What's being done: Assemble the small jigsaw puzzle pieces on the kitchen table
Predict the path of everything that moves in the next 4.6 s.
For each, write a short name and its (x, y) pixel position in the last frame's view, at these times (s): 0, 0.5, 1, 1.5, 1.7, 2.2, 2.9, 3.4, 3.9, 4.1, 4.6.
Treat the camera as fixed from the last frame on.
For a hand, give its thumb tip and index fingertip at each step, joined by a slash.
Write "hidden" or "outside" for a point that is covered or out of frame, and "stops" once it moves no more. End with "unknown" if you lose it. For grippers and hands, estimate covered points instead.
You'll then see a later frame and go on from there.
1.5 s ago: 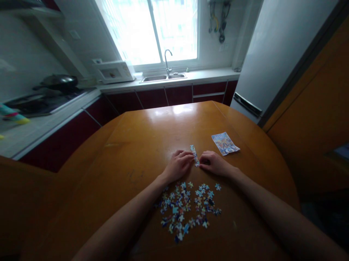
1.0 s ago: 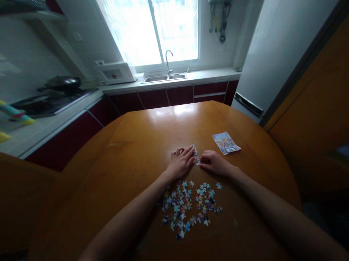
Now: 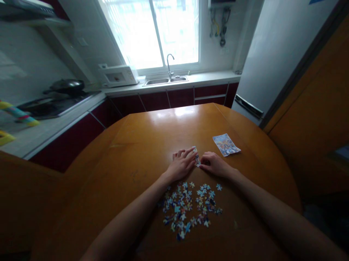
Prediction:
small jigsaw piece: (200, 220) (200, 220) (200, 220) (200, 220) (200, 220) (201, 195) (201, 167) stops
left hand: (195, 163)/(198, 154) (197, 168)/(198, 168) (197, 168)/(201, 166) (196, 166)/(200, 163) (195, 165)/(199, 164) (196, 164)/(199, 165) (195, 164)/(197, 163) (200, 170)/(198, 169) stops
right hand: (201, 167)/(203, 166) (201, 167)/(203, 167) (203, 164)/(202, 166) (207, 168)/(205, 171) (203, 200)/(202, 203) (200, 216)/(202, 217) (202, 169)/(200, 168) (203, 169)/(199, 169) (201, 170)/(199, 169) (204, 169)/(202, 167) (203, 170)/(201, 171)

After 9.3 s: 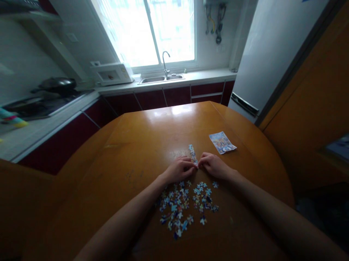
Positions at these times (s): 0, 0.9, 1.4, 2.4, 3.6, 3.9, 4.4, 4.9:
small purple jigsaw piece: (208, 207) (208, 207) (208, 207) (208, 207) hidden hidden (198, 167) (197, 169)
left hand: (195, 169)/(197, 171) (195, 168)/(197, 171) (195, 168)/(198, 170) (193, 162)/(195, 166) (194, 164)/(194, 168) (194, 164)/(195, 168) (196, 169)/(196, 166) (197, 172)/(196, 170)
right hand: (203, 164)/(199, 169) (203, 164)/(199, 169) (207, 179)/(206, 181) (208, 173)/(211, 177) (207, 207)/(204, 207) (210, 205)/(209, 210) (200, 168)/(200, 166) (197, 169)/(199, 168)

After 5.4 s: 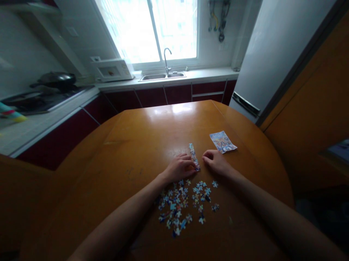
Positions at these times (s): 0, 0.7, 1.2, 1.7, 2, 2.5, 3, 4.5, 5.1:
left hand: (196, 171)/(195, 169) (196, 171)/(197, 169) (196, 171)/(197, 171) (196, 170)/(197, 171) (196, 170)/(197, 171) (193, 167)/(195, 168) (190, 166)/(196, 167) (187, 156)/(189, 156) (190, 158)/(193, 156)
right hand: (203, 158)/(202, 161) (203, 163)/(201, 163) (200, 166)/(201, 167) (200, 166)/(201, 167) (199, 166)/(201, 167) (200, 166)/(202, 167) (202, 161)/(201, 163) (200, 167)/(205, 170) (200, 168)/(204, 170)

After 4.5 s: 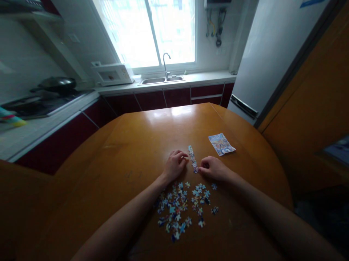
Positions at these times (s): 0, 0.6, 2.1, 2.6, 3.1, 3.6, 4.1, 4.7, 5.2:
left hand: (186, 159)/(188, 158) (189, 160)/(192, 158) (191, 164)/(190, 164) (196, 181)/(196, 181) (197, 188)/(195, 187) (195, 183)/(195, 183) (187, 159)/(186, 165) stops
right hand: (199, 169)/(204, 172) (199, 171)/(203, 172) (201, 161)/(204, 167) (201, 163)/(204, 168) (201, 163)/(203, 168) (201, 163)/(203, 168) (202, 165)/(202, 168) (207, 180)/(206, 183) (207, 182)/(205, 185)

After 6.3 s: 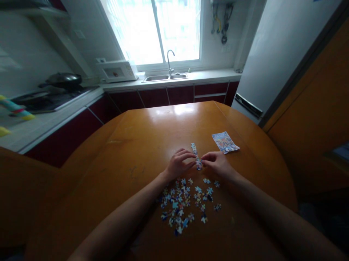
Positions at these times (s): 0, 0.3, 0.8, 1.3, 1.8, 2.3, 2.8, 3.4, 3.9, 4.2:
small pale jigsaw piece: (166, 185) (166, 185) (166, 185) (166, 185) (166, 185) (166, 185) (166, 185) (166, 185) (189, 145) (190, 144)
left hand: (196, 163)/(196, 159) (198, 167)/(198, 162) (197, 166)/(198, 161) (197, 166)/(198, 160) (199, 175)/(199, 173) (197, 171)/(196, 175) (170, 177)/(173, 179) (165, 181)/(166, 183) (188, 143)/(189, 144) (190, 143)/(190, 145)
right hand: (201, 162)/(201, 161) (197, 164)/(199, 163) (200, 161)/(199, 160) (199, 161)/(200, 159) (213, 149)/(211, 150) (209, 154)/(207, 154) (208, 156)/(205, 158) (207, 157)/(204, 159) stops

